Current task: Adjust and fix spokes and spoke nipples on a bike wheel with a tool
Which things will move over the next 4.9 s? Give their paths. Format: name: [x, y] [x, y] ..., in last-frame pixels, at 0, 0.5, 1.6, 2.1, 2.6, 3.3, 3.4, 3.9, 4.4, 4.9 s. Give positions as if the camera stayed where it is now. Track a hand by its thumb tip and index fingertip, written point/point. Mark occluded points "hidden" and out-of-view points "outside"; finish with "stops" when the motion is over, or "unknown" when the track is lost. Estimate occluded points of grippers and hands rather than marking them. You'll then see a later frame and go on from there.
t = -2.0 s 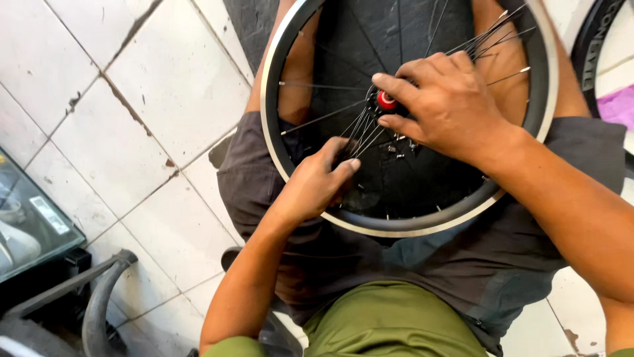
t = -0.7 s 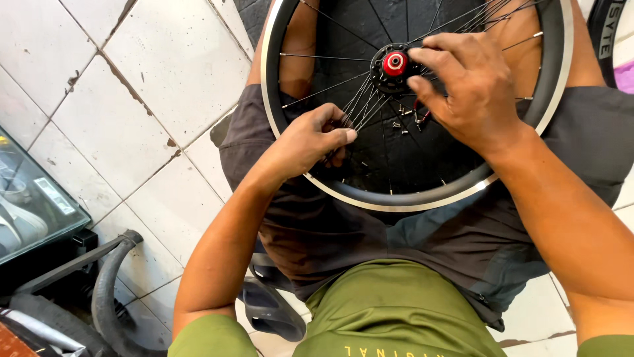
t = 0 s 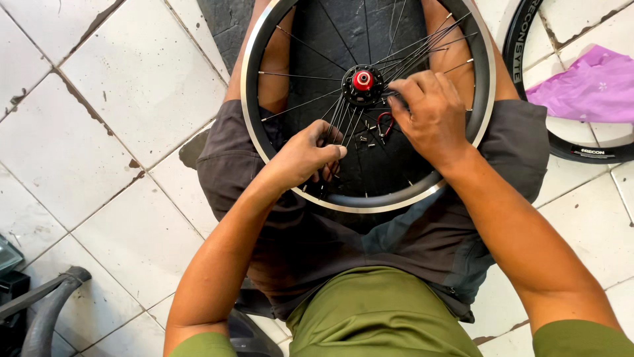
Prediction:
left hand: [342, 152]/[342, 143] [337, 155]/[342, 141] [323, 147]/[330, 129] [320, 144]/[320, 122] [324, 146]/[329, 132] [339, 152]/[333, 149] [335, 151]/[333, 149] [325, 144]/[324, 138] [324, 144]/[324, 136] [326, 133]/[332, 135]
right hand: [392, 96]/[393, 87] [393, 89]/[402, 95] [345, 139]/[344, 141] [342, 138]/[342, 139] [342, 138]/[342, 140] [342, 126]/[340, 128] [341, 126]/[339, 130] [343, 123]/[337, 127] [350, 122]/[343, 127] [343, 128]/[342, 130]

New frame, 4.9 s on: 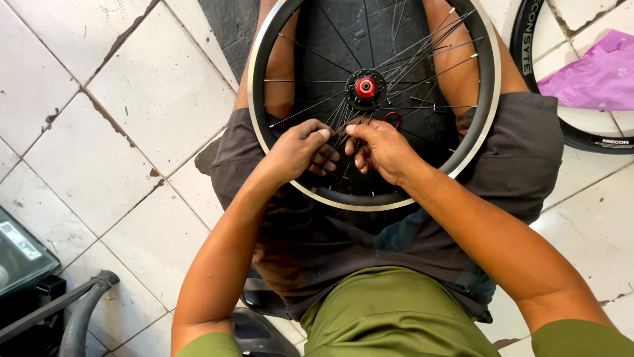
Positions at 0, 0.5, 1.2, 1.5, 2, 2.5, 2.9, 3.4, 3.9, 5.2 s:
left hand: [328, 133]/[335, 135] [333, 134]/[332, 137] [325, 125]/[325, 132] [336, 137]/[329, 130] [327, 126]/[330, 129] [336, 114]/[341, 114] [341, 98]/[349, 109] [347, 110]/[350, 116] [353, 115]/[357, 114] [359, 72]/[366, 81]
right hand: [346, 127]/[345, 129] [353, 112]/[351, 120] [375, 93]/[367, 102] [375, 93]/[367, 99] [374, 92]/[367, 104] [375, 93]/[368, 107] [377, 94]/[368, 107] [378, 96]/[368, 107] [379, 97]/[370, 109] [381, 99]/[372, 110]

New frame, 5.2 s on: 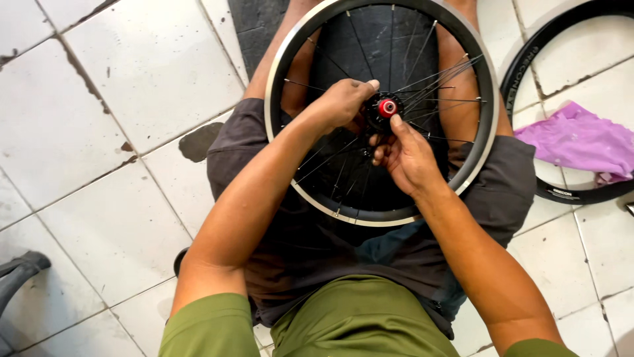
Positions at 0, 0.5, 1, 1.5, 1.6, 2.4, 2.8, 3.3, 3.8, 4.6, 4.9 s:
left hand: [377, 88]/[378, 98] [387, 86]/[383, 96] [360, 89]/[360, 90] [364, 102]/[367, 109] [361, 105]/[361, 115] [323, 119]/[325, 119] [305, 66]/[310, 67] [351, 76]/[343, 74] [340, 156]/[339, 148] [325, 76]/[317, 64] [305, 105]/[316, 66]
right hand: [395, 117]/[383, 126] [395, 118]/[383, 128] [393, 117]/[379, 123] [393, 118]/[379, 125] [393, 117]/[380, 124] [398, 115]/[380, 117] [398, 118]/[380, 123] [393, 119]/[375, 125] [383, 129]/[378, 128] [379, 134]/[372, 131] [377, 134]/[372, 130]

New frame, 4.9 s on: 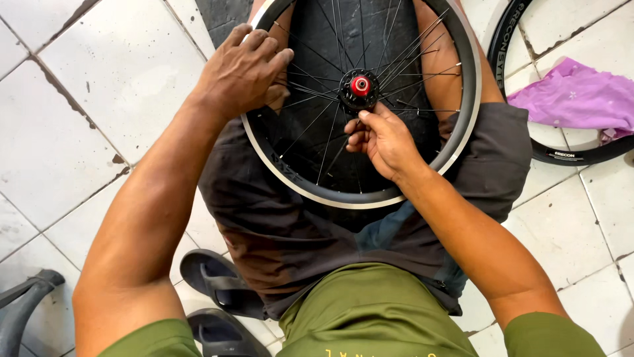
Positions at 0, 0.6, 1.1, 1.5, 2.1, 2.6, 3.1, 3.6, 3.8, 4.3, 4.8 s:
bike wheel with red hub: [359, 89] [357, 92] [358, 93] [356, 93] [362, 90] [367, 88] [372, 88] [375, 83] [379, 80] [376, 86] [379, 81]
left hand: [284, 93]/[289, 51] [332, 164]/[324, 162] [331, 167]/[322, 166] [332, 164]/[320, 168] [337, 158]/[329, 160] [332, 161]/[328, 158] [318, 161]/[316, 159] [314, 157]/[311, 156] [315, 157]/[310, 156] [309, 158]/[304, 157] [312, 160]/[304, 157]
right hand: [360, 115]/[355, 111] [376, 108]/[370, 105] [407, 65]/[397, 60] [416, 74]/[412, 57] [433, 94]/[412, 88] [414, 100]/[397, 91] [401, 106]/[381, 101] [429, 130]/[420, 123] [466, 133]/[459, 123] [461, 118]/[457, 109] [460, 110]/[458, 99]

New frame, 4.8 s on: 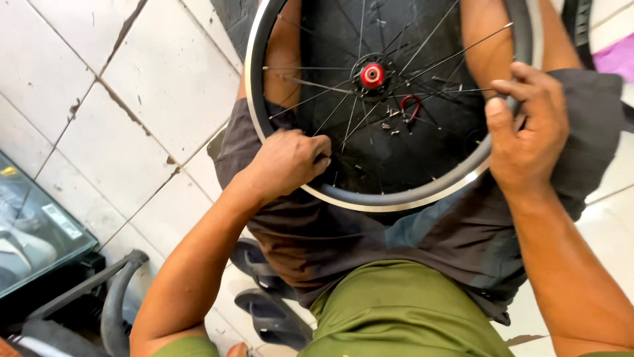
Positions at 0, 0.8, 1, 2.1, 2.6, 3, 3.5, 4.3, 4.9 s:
bike wheel with red hub: [392, 69] [369, 78] [366, 87] [377, 90] [382, 92] [380, 89] [373, 90] stops
left hand: [327, 161]/[319, 159] [357, 180]/[358, 185] [356, 180]/[359, 187] [370, 182]/[370, 189] [377, 183]/[375, 189] stops
right hand: [495, 99]/[497, 83] [499, 8]/outside [510, 44]/[516, 23] [497, 89]/[496, 70] [497, 85]/[496, 69] [476, 91]/[483, 74] [372, 106]/[356, 75] [367, 103]/[365, 67] [366, 107]/[361, 69]

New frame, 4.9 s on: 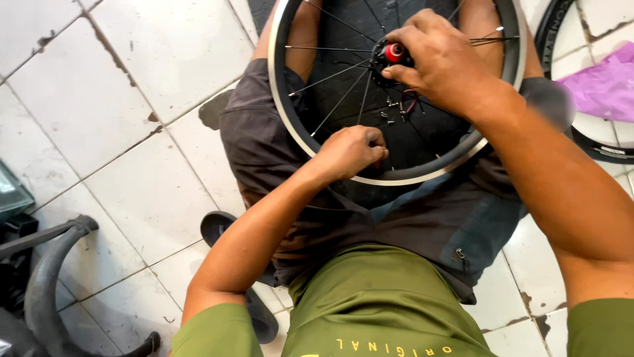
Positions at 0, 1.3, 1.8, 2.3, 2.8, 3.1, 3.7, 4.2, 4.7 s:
bike wheel with red hub: [396, 60] [393, 64] [386, 57] [401, 60] [390, 65] [385, 67] [394, 66] [397, 75] [387, 71]
cranked metal nipple driver tool: hidden hidden hidden hidden [529, 238] [448, 249] [362, 118] [370, 112] [405, 172]

